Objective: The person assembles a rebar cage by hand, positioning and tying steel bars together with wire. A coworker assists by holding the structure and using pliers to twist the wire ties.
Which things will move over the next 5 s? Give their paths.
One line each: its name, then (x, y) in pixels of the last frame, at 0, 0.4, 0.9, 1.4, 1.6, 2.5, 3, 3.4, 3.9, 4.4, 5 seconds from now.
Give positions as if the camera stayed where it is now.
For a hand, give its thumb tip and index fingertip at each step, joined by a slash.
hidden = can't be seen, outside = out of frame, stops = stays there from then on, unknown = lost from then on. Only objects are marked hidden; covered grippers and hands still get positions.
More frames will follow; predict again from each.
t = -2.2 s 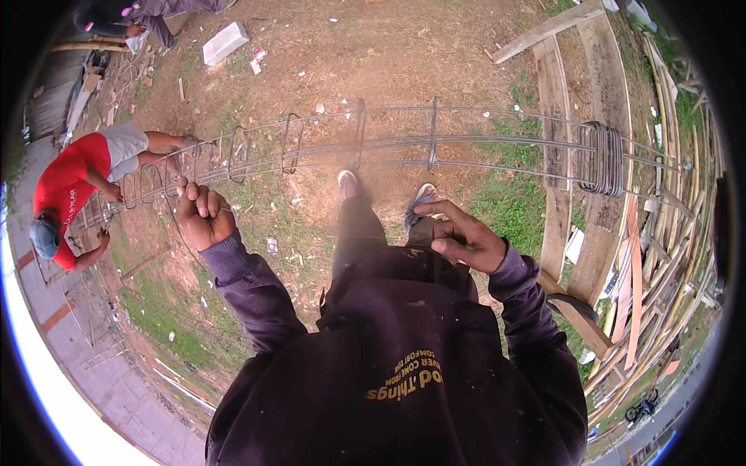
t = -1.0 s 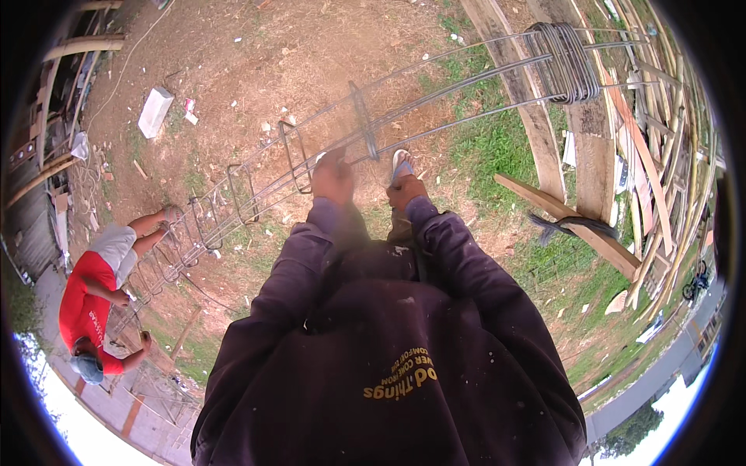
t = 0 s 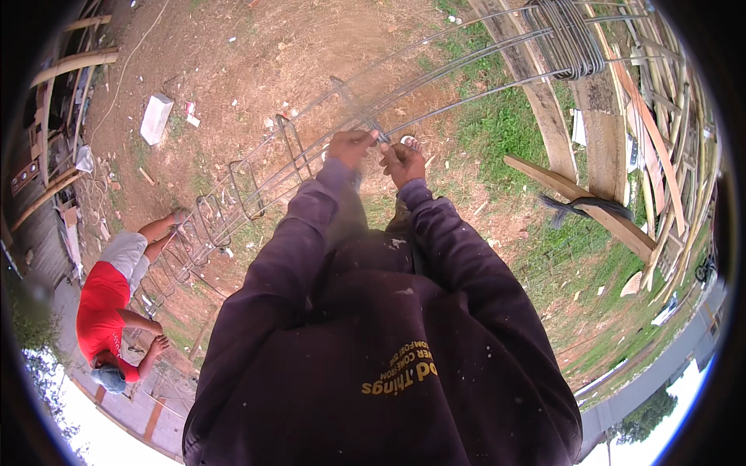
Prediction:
thin tie wire: (381, 140) (391, 142) (399, 136) hidden hidden hidden hidden hidden hidden hidden hidden
left hand: (376, 134)/(374, 141) (391, 139)/(384, 147) (394, 136)/(387, 144) (413, 128)/(408, 130) (413, 126)/(407, 127) (410, 122)/(400, 121) (424, 128)/(410, 125) (418, 146)/(410, 151) (408, 152)/(397, 153) (399, 145)/(390, 147) (396, 135)/(395, 131)
right hand: (382, 148)/(382, 157) (389, 149)/(389, 158) (404, 132)/(400, 127) (429, 113)/(437, 110) (429, 102)/(433, 99) (429, 139)/(426, 133) (426, 165)/(428, 159) (441, 141)/(445, 141) (397, 179)/(399, 180) (422, 188)/(424, 182) (383, 119)/(395, 109)

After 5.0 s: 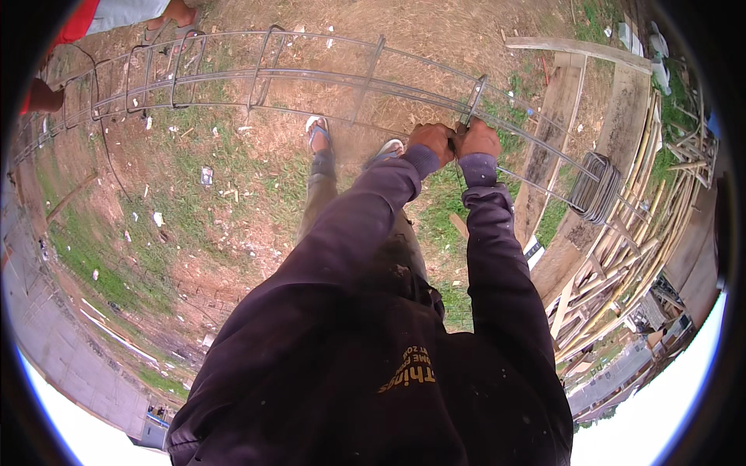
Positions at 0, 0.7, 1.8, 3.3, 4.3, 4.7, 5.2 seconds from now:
left hand: (453, 147)/(452, 142) (360, 102)/(355, 105) (137, 432)/(126, 439) (120, 212)/(122, 200) (138, 105)/(140, 102) (144, 82)/(144, 76) (119, 128)/(117, 117)
right hand: (455, 126)/(468, 128) (354, 124)/(362, 111) (364, 151)/(374, 142) (144, 103)/(156, 94) (152, 106)/(154, 114) (153, 114)/(161, 116) (160, 109)/(160, 119)

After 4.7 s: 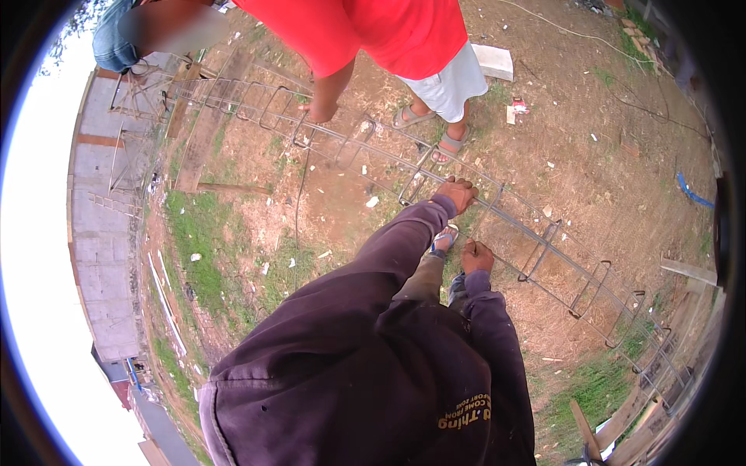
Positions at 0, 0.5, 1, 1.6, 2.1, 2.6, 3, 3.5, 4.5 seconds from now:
pliers with yellow-green handles: hidden (229, 139) (229, 139) (229, 139) (229, 139) (229, 139) (264, 132) (337, 269) (561, 341)
left hand: (474, 204)/(472, 196) (442, 233)/(441, 219) (379, 264)/(377, 262) (343, 260)/(343, 258) (336, 258)/(337, 260) (340, 233)/(342, 234) (349, 101)/(357, 106) (386, 183)/(385, 183) (573, 317)/(566, 310)
right hand: (469, 242)/(470, 248) (473, 241)/(466, 249) (471, 251)/(469, 251) (482, 246)/(490, 248) (489, 248)/(493, 246) (493, 241)/(491, 250) (461, 284)/(461, 289) (413, 286)/(447, 265) (552, 358)/(568, 336)

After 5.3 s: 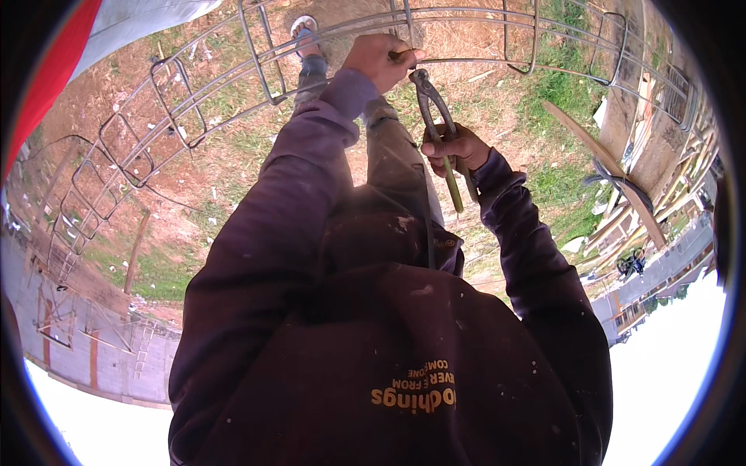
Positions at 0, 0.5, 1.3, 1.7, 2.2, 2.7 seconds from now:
pliers with yellow-green handles: (438, 126) (450, 82) (456, 84) (439, 116) (442, 111) (442, 99)
left hand: (423, 57)/(407, 57) (414, 54)/(401, 54) (414, 43)/(396, 43) (414, 79)/(403, 79) (448, 70)/(455, 84) (447, 61)/(450, 79)
right hand: (423, 145)/(427, 145) (471, 104)/(473, 74) (474, 107)/(484, 81) (431, 148)/(441, 142) (435, 149)/(471, 121) (453, 133)/(466, 128)

